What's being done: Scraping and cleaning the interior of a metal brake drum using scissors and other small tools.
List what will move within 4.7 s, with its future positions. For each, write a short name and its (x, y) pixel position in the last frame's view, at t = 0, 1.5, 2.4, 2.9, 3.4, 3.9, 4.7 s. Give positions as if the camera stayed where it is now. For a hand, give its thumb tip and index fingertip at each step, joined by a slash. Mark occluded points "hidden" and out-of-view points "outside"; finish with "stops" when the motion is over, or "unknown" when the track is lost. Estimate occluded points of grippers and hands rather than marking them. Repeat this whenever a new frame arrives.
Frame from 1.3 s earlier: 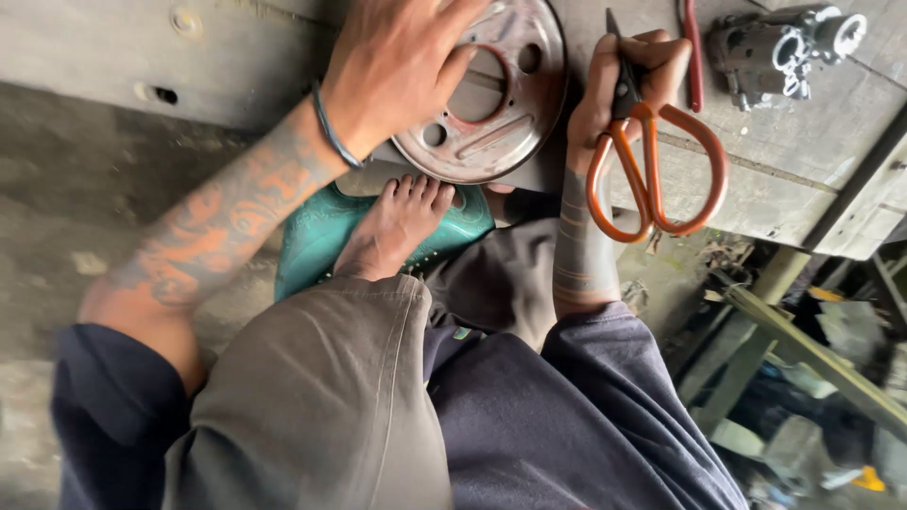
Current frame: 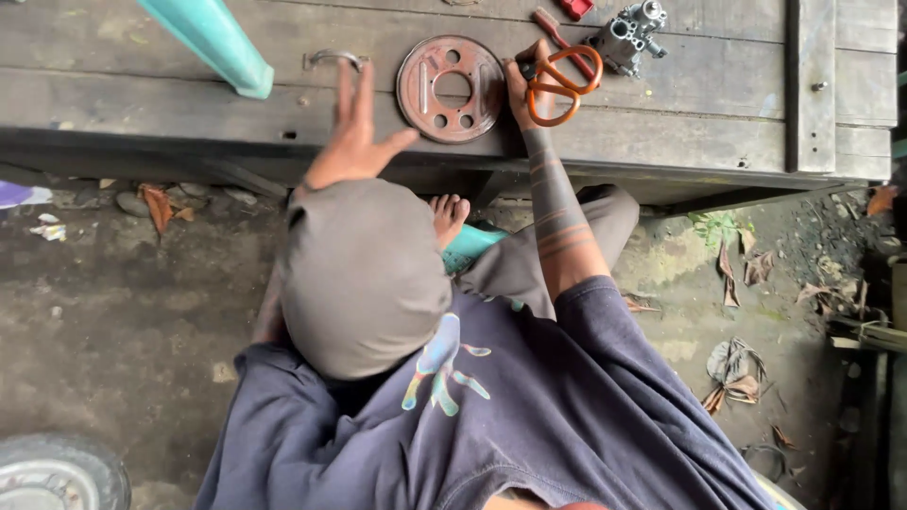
round reddish metal brake drum plate: (452, 89) (451, 80) (423, 56) (416, 55) (418, 55) (422, 62) (417, 55)
orange-handled scissors: (553, 79) (553, 68) (534, 74) (523, 77) (495, 122) (484, 116) (478, 115)
left hand: (413, 138)/(369, 66) (462, 79)/(465, 33) (395, 115)/(415, 61) (435, 121)/(421, 78) (424, 152)/(439, 92) (424, 156)/(444, 87) (427, 116)/(420, 71)
right hand: (510, 56)/(524, 64) (522, 41)/(531, 47) unknown

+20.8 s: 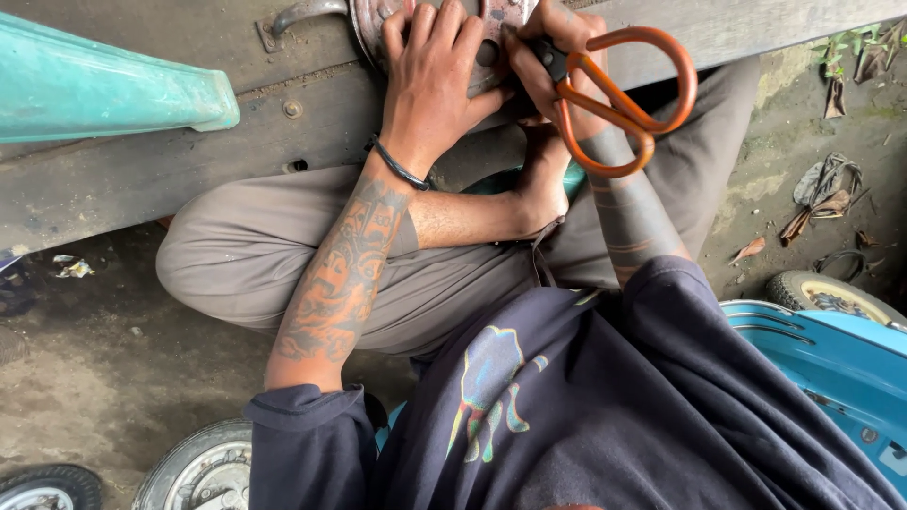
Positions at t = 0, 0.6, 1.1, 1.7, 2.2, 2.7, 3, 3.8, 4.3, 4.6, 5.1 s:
orange-handled scissors: (590, 82) (579, 80) (580, 73) (569, 90) (565, 89) (569, 87) (579, 87) (583, 81) (588, 80) stops
left hand: (515, 81)/(473, 43) (511, 85)/(474, 42) (509, 86)/(476, 41) (513, 85)/(478, 40) (506, 85)/(477, 40) (509, 81)/(481, 22) (508, 84)/(479, 32) (506, 85)/(476, 40) stops

